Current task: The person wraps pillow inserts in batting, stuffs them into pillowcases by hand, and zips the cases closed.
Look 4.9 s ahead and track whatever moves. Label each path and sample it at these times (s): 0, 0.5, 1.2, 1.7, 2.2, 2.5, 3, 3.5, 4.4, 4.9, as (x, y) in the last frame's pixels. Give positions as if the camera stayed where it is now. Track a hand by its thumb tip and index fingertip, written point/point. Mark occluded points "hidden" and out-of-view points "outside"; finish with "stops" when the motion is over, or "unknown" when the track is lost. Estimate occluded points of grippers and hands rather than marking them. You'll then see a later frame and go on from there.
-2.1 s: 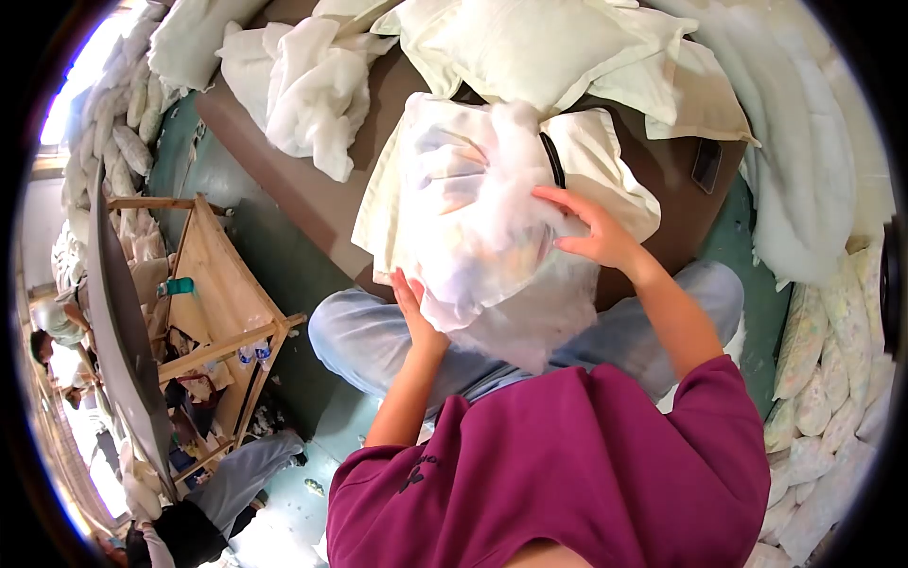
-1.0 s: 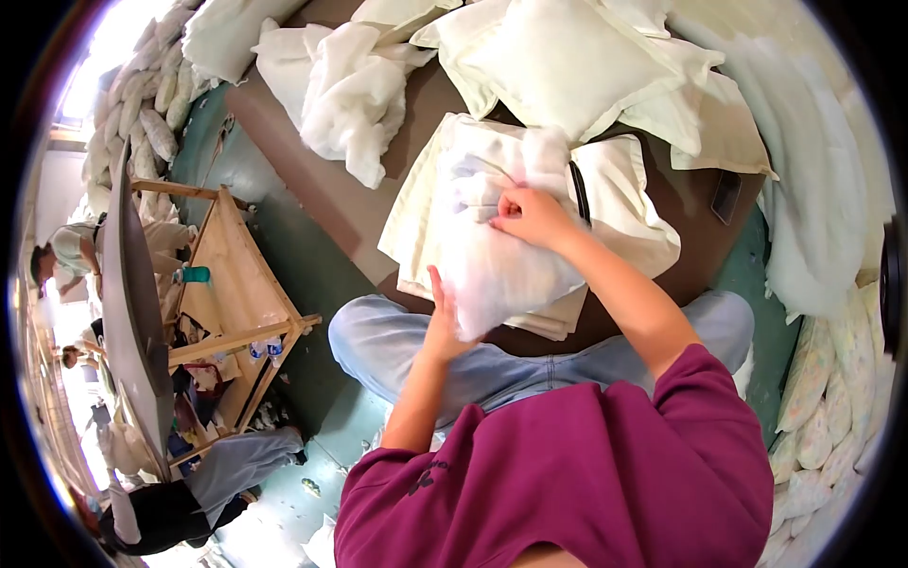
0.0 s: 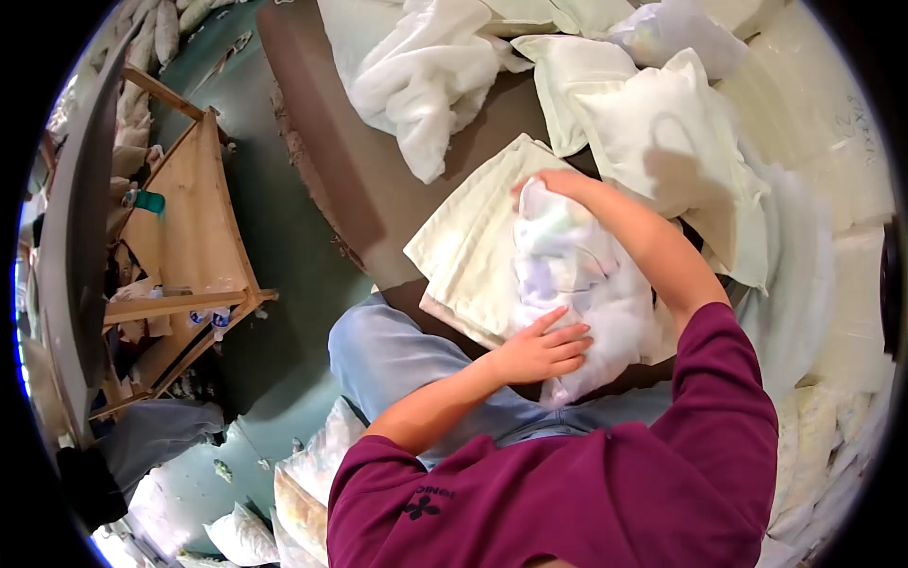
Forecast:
pillow insert wrapped in white batting: (579, 288) (597, 278) (595, 282) (593, 270) (587, 279) (591, 288) (585, 300) (625, 311) (700, 331) (652, 337)
cream zippered pillowcase: (657, 327) (657, 327) (657, 327) (657, 327) (657, 327) (657, 327) (657, 327) (657, 327) (629, 278) (601, 351)
left hand: (565, 359)/(576, 356) (571, 367)/(582, 364) (573, 367)/(586, 364) (572, 365)/(583, 363) (558, 344)/(578, 332) (553, 352)/(576, 331) (552, 348)/(568, 330) (609, 357)/(607, 348) (627, 308)/(621, 302) (594, 318)/(601, 324)
right hand: (524, 194)/(513, 189) (573, 165)/(572, 160) (588, 188)/(592, 181) (596, 148)/(594, 131) (593, 299)/(575, 274) (613, 228)/(606, 220) (564, 264)/(551, 249) (622, 350)/(628, 308) (702, 352)/(718, 325) (659, 357)/(660, 336)

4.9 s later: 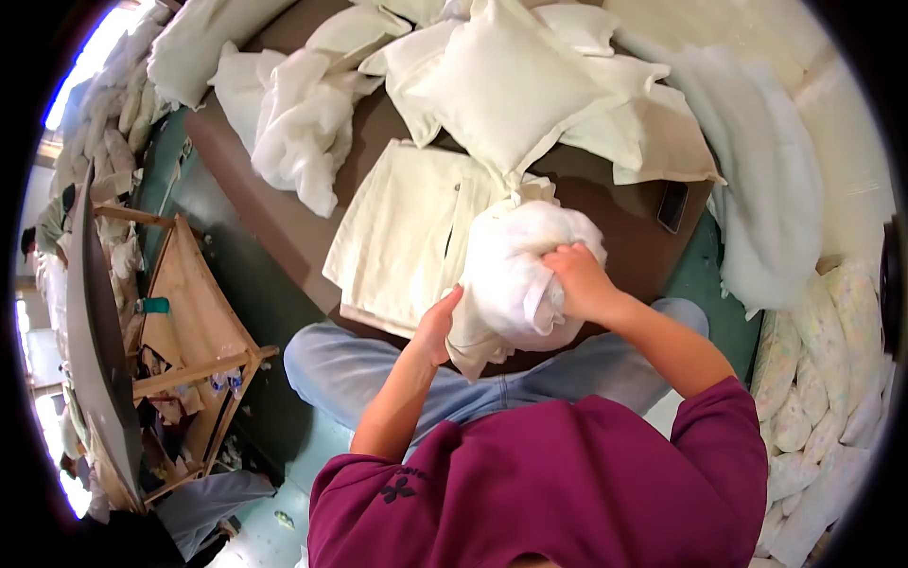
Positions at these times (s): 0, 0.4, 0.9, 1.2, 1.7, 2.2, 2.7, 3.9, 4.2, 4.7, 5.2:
pillow insert wrapped in white batting: (529, 273) (559, 254) (565, 252) (553, 261) (497, 259) (469, 274) (452, 269) (447, 246) (426, 238) (454, 258) (423, 267)
cream zippered pillowcase: (485, 305) (474, 259) (480, 256) (474, 246) (443, 252) (421, 256) (438, 247) (420, 267) (408, 261) (425, 258) (409, 259)
left hand: (455, 276)/(483, 279) (453, 300)/(446, 279) (503, 304)/(512, 297) (541, 302)/(562, 270) (468, 305)/(482, 305) (404, 317)/(410, 314) (393, 322)/(389, 318) (425, 282)/(397, 288) (421, 276)/(397, 277) (422, 308)/(401, 304) (427, 322)/(402, 318)
right hand: (548, 291)/(540, 268) (603, 235)/(592, 215) (606, 228)/(593, 214) (590, 266)/(580, 229) (522, 275)/(525, 264) (490, 298)/(494, 291) (408, 289)/(411, 284) (439, 317)/(444, 315) (442, 308)/(435, 305) (454, 340)/(459, 330) (454, 307)/(445, 292)

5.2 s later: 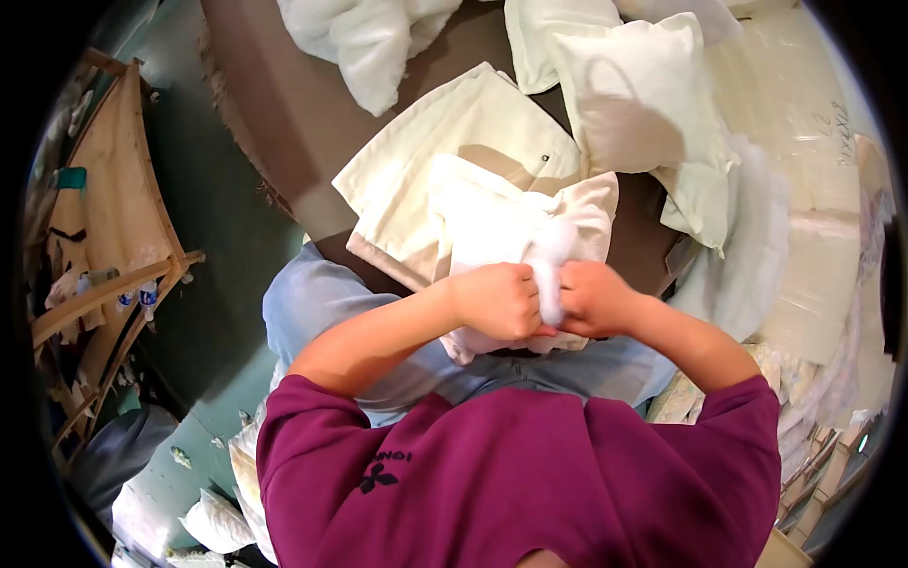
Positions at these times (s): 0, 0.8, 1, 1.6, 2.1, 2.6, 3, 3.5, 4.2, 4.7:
pillow insert wrapped in white batting: (550, 258) (560, 250) (546, 246) (616, 304) (609, 331) (604, 331) (582, 304) (587, 336) (601, 341) (612, 345)
cream zippered pillowcase: (518, 234) (519, 239) (526, 235) (625, 279) (634, 301) (619, 295) (626, 297) (619, 301) (607, 300) (627, 306)
left hand: (547, 327)/(513, 312) (551, 302)/(516, 295) (558, 325)/(528, 318) (596, 342)/(580, 350) (613, 296)/(609, 288) (598, 285)/(591, 278) (627, 295)/(612, 287) (630, 317)/(618, 318) (625, 323)/(612, 320) (603, 329)/(602, 325)
right hand: (565, 313)/(565, 295) (603, 248)/(593, 245) (518, 284)/(507, 267) (658, 316)/(667, 295) (607, 350)/(617, 333) (603, 343)/(615, 323) (571, 319)/(569, 311) (598, 298)/(594, 274) (575, 292)/(581, 273) (634, 379)/(634, 359)

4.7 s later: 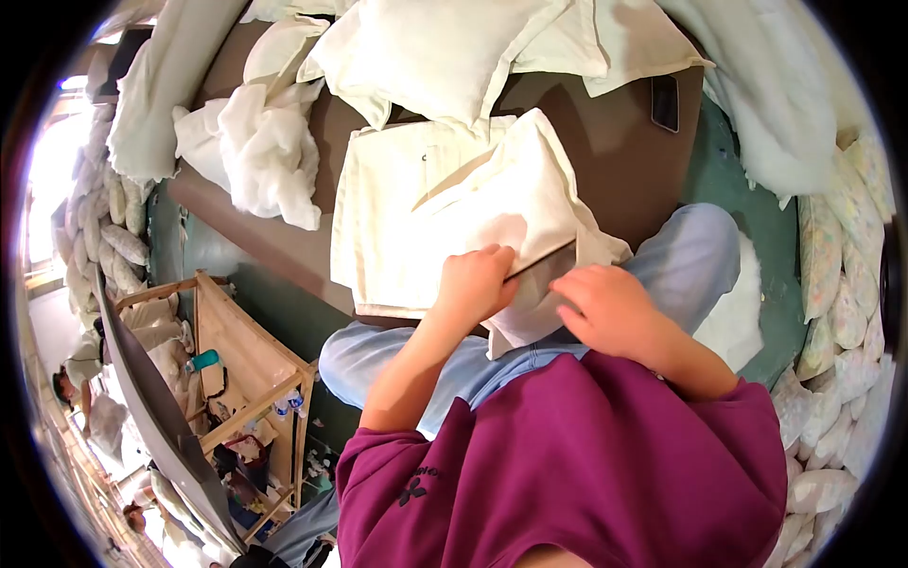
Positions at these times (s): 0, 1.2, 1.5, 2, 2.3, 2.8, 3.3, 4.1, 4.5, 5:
pillow insert wrapped in white batting: (536, 281) (455, 208) (459, 212) (499, 213) (525, 214) (509, 222) (511, 213) (510, 215) (512, 219) (495, 211)
cream zippered pillowcase: (525, 231) (480, 247) (485, 243) (507, 227) (501, 238) stops
left hand: (507, 272)/(497, 271) (419, 219)/(404, 214) (426, 196)/(410, 211) (542, 265)/(527, 285) (497, 222)/(493, 238) (468, 211)/(475, 219) (465, 204)/(475, 215) (465, 204)/(475, 214) (491, 221)/(485, 234) (474, 242)/(461, 257)
right hand: (566, 309)/(557, 285) (493, 210)/(488, 190) (465, 238)/(463, 221) (516, 263)/(499, 243) (540, 268)/(534, 252) (484, 287)/(485, 281) (483, 268)/(482, 260) (483, 282)/(488, 277) (499, 276)/(504, 274) (536, 226)/(539, 205)

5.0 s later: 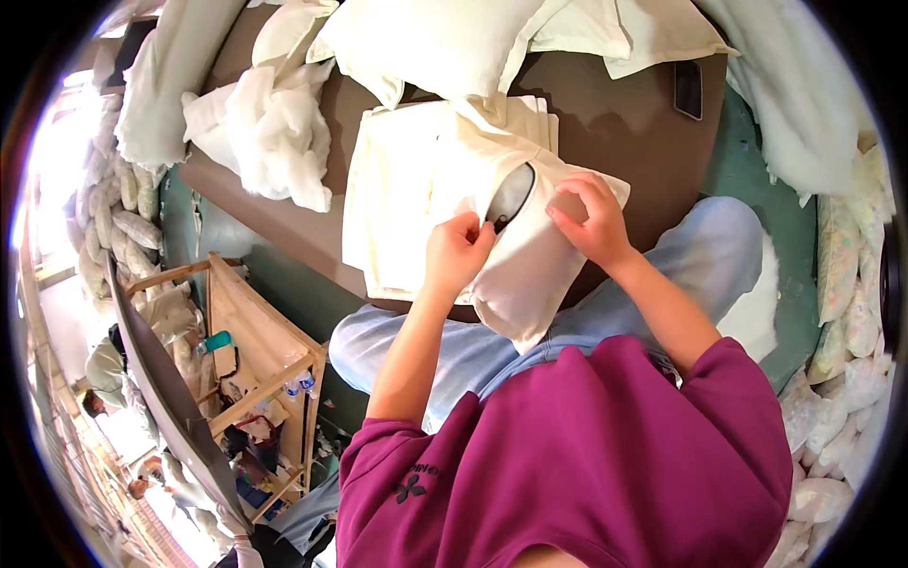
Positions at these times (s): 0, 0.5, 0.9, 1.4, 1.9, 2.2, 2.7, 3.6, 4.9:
cream zippered pillowcase: (521, 227) (542, 218) (547, 210) (551, 217) (548, 222) (546, 228) (550, 220) (547, 216) (452, 211)
left hand: (488, 228)/(474, 243) (547, 188)/(534, 202) (547, 181)/(546, 197) (543, 180)/(540, 197) (544, 183)/(540, 202) (559, 191)/(550, 209) (533, 200)/(524, 208) (521, 163)/(522, 164) (326, 281)/(372, 276)
right hand: (554, 212)/(557, 190) (544, 221)/(536, 195) (565, 211)/(561, 196) (542, 252)/(546, 241) (531, 241)/(532, 259) (564, 170)/(574, 178) (560, 178)/(555, 166) (538, 163)/(536, 174) (561, 186)/(551, 164)

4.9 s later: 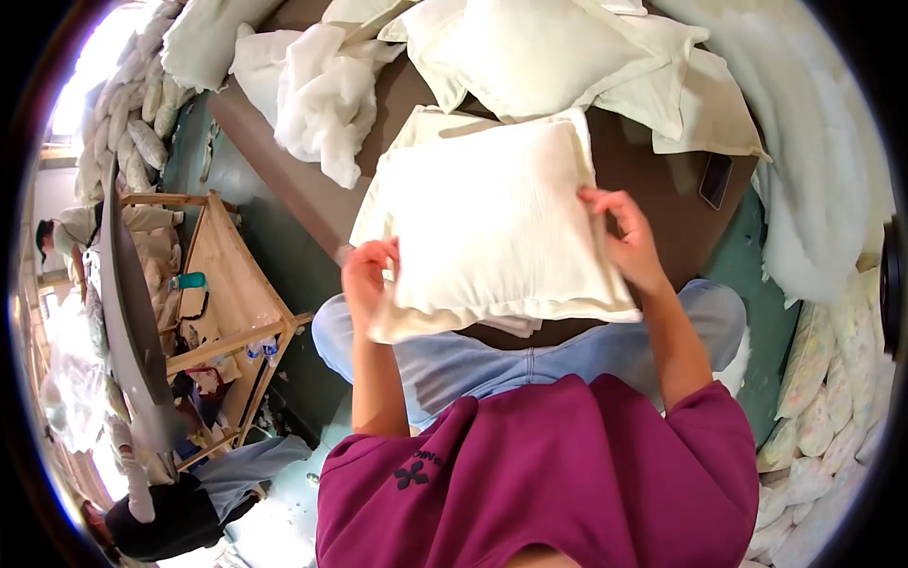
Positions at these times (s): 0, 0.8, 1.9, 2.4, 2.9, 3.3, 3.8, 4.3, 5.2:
cream zippered pillowcase: (494, 227) (489, 212) (502, 236) (488, 217) (495, 235) (453, 195) (369, 50) stops
left hand: (352, 254)/(396, 263) (439, 179)/(432, 167) (481, 261)/(437, 223) (418, 166)/(419, 158) (459, 300)/(453, 292) (362, 225)/(374, 227) (427, 128)/(395, 115) (500, 256)/(485, 221) (505, 225)/(471, 212)
right hand: (595, 235)/(593, 213) (482, 186)/(493, 146) (550, 207)/(543, 181) (490, 156)/(499, 139) (577, 258)/(590, 222) (565, 260)/(589, 218) (565, 258)/(589, 220) (702, 256)/(699, 241) (648, 393)/(635, 397)

